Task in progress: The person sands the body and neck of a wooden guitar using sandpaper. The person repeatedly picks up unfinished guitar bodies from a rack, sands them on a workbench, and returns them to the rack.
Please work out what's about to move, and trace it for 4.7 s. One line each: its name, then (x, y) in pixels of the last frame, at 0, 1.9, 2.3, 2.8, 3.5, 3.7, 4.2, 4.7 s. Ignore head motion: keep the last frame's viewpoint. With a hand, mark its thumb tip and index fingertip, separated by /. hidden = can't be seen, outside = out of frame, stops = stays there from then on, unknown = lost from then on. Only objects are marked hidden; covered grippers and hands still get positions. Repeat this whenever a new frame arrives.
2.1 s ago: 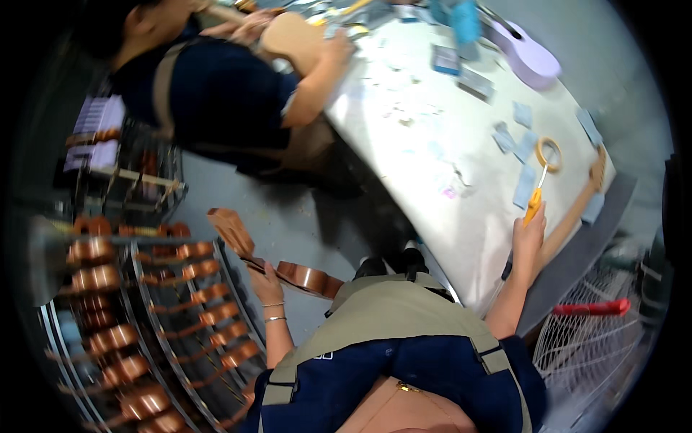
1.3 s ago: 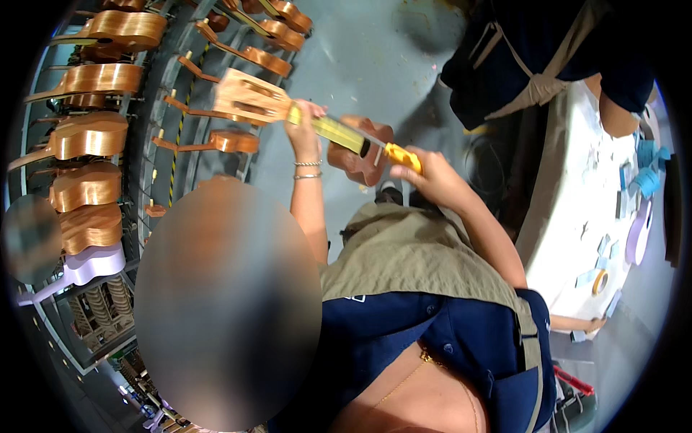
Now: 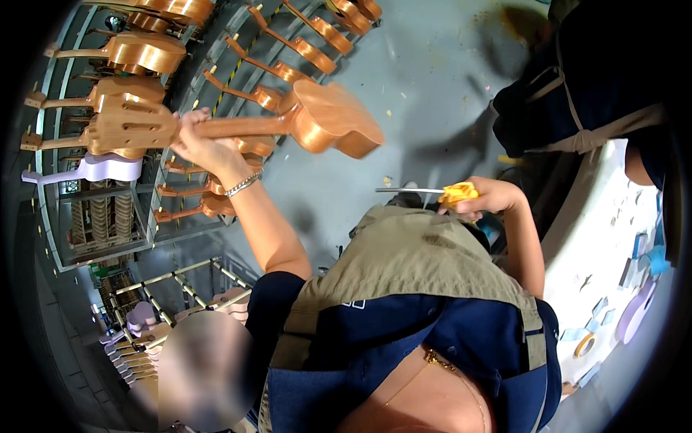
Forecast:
wooden guitar with taped fretboard: (283, 123) (369, 142) (377, 148) (343, 175) (232, 170) (230, 163) (229, 147) (219, 148)
wooden guitar with taped fretboard: (257, 97) (257, 97) (257, 97) (257, 97) (257, 97) (257, 97) (257, 97) (197, 123)
yellow air blow gun: (457, 194) (576, 200) (574, 323) hidden hidden hidden hidden hidden
left hand: (185, 114)/(178, 114) (335, 106)/(333, 100) (350, 99)/(347, 98) (299, 166)/(299, 173) (204, 159)/(205, 163) (203, 153)/(203, 157) (208, 144)/(206, 148) (227, 110)/(219, 115)
right hand: (447, 196)/(451, 197) (530, 210)/(565, 210) (568, 304)/(564, 327) (480, 156)/(494, 136) (378, 149)/(378, 134) (375, 149)/(376, 135) (378, 151)/(380, 139) (395, 161)/(394, 148)

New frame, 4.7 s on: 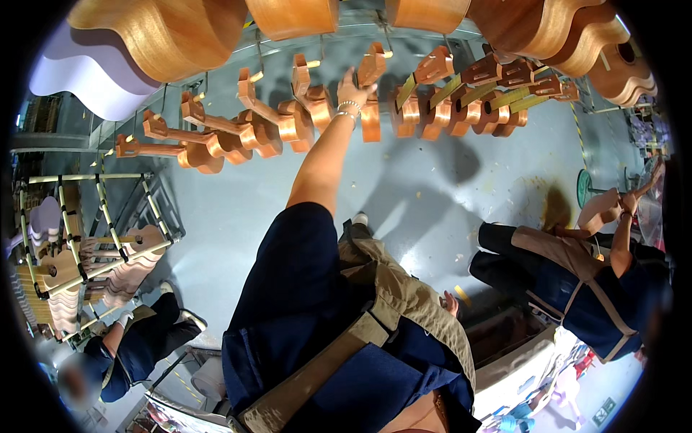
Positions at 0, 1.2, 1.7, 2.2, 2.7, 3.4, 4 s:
wooden guitar with taped fretboard: (370, 103) (466, 353) (478, 367) (490, 368) (487, 390) (490, 400) outside
left hand: (370, 86)/(354, 73) (501, 370)/(497, 353) (521, 352)/(520, 349) (522, 369)/(526, 362) (498, 427)/(512, 426) outside outside
right hand: (436, 299)/(445, 292) (452, 377)/(451, 360) (446, 410)/(448, 390) (452, 409)/(450, 395) (443, 391)/(446, 383) (442, 393)/(443, 390) (447, 421)/(446, 418)

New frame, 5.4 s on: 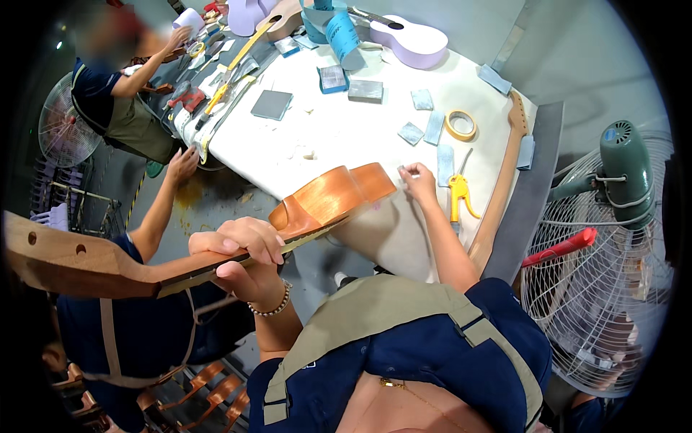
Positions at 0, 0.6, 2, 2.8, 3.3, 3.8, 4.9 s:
wooden guitar with taped fretboard: (297, 222) (303, 208) (381, 177) (370, 175) (368, 177) (378, 176) (375, 176)
left hand: (219, 279)/(230, 243) (229, 228)/(266, 203) (356, 145)/(358, 142) (350, 149)/(352, 147) (344, 145)/(348, 144) (357, 152)/(358, 152) (227, 57)/(224, 62)
right hand: (399, 170)/(405, 171) (410, 161)/(398, 158) (448, 229)/(450, 227) (351, 183)/(377, 164) (348, 176)/(376, 158) (359, 181)/(383, 159) (349, 154)/(362, 133)

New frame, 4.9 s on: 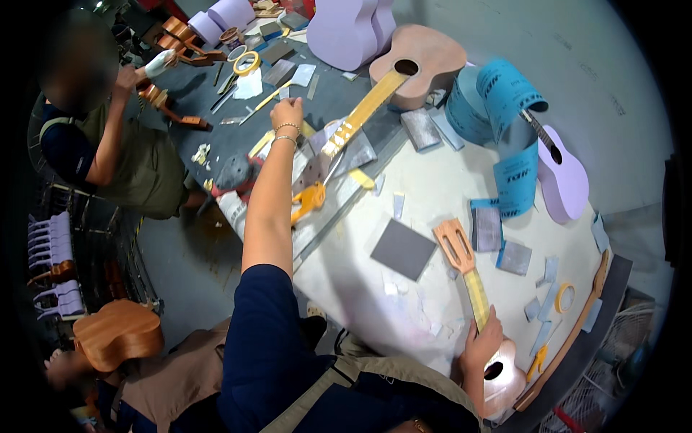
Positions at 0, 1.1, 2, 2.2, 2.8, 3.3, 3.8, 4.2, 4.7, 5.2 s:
wooden guitar with taped fretboard: (487, 341) (488, 346) (495, 375) (495, 375) (495, 375) (495, 375) (473, 323) outside outside outside
folded grey sandpaper with yellow backing: hidden (417, 95) (514, 401) (507, 419) (478, 421) (495, 414) (512, 404) (531, 421) (533, 421) (523, 417)
left hand: (300, 99)/(293, 102) (389, 100)/(385, 107) (483, 406)/(491, 416) (477, 429)/(485, 432) (467, 414)/(468, 407) (475, 398)/(466, 410) (476, 273)/(475, 274) outside/(536, 432) outside outside
right hand: (474, 325)/(494, 308) (476, 323)/(497, 307) (539, 394)/(523, 389) (531, 414)/(519, 401) outside/(505, 408) (495, 416)/(501, 406) (513, 408)/(519, 397) (533, 422)/(551, 402) (527, 422)/(537, 421) (511, 421)/(519, 424)

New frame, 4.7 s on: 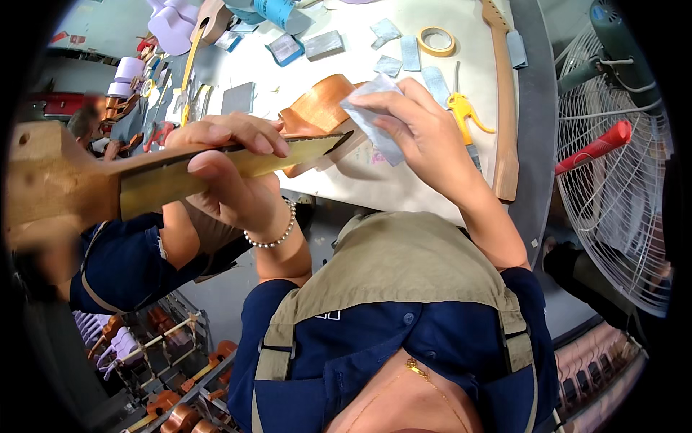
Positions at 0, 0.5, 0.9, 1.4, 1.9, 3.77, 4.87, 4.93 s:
wooden guitar with taped fretboard: (297, 135) (268, 147) (273, 121) (302, 98) (303, 78) (338, 69) (337, 70) (333, 71)
folded grey sandpaper with yellow backing: (375, 114) (332, 112) (344, 119) (341, 98) (340, 90) (361, 97) (355, 89) (351, 86)
left hand: (194, 177)/(220, 128) (164, 191)/(184, 149) (194, 194)/(227, 130) (179, 124)/(224, 85) (190, 89)/(242, 62) (186, 100)/(258, 63) (214, 77)/(258, 47) (215, 71)/(255, 43)
right hand: (378, 125)/(364, 101) (343, 137)/(321, 118) (363, 143)/(344, 124) (358, 130)/(332, 103) (359, 120)/(338, 94) (368, 130)/(346, 96) (368, 121)/(353, 91) (362, 116)/(350, 86)

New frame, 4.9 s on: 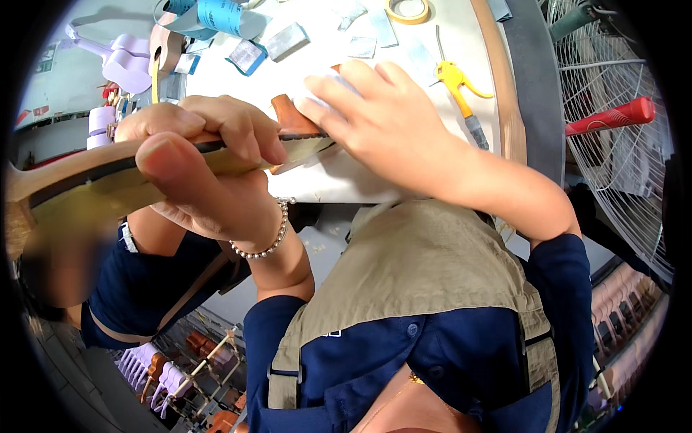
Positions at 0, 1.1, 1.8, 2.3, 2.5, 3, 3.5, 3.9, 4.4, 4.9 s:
wooden guitar with taped fretboard: (294, 128) (291, 134) (274, 128) (285, 127) (273, 136) (273, 127) (267, 138) (290, 131) (317, 141) (301, 120)
folded grey sandpaper with yellow backing: (328, 95) (384, 116) (349, 117) (361, 118) (344, 104) (386, 135) (353, 100) (423, 119) (395, 98) (386, 85)
left hand: (146, 179)/(181, 110) (133, 187)/(176, 112) (125, 187)/(195, 105) (133, 159)/(203, 88) (128, 142)/(207, 74) (118, 122)/(192, 70) (117, 127)/(193, 76) (131, 109)/(202, 69) (173, 139)/(234, 85) (170, 111)/(227, 78)
right hand: (349, 127)/(326, 96) (402, 141)/(365, 101) (358, 166)/(330, 111) (371, 144)/(350, 106) (357, 139)/(331, 109) (402, 158)/(359, 126) (370, 133)/(340, 108) (420, 128)/(400, 93) (395, 96)/(397, 63) (394, 101)/(381, 81)

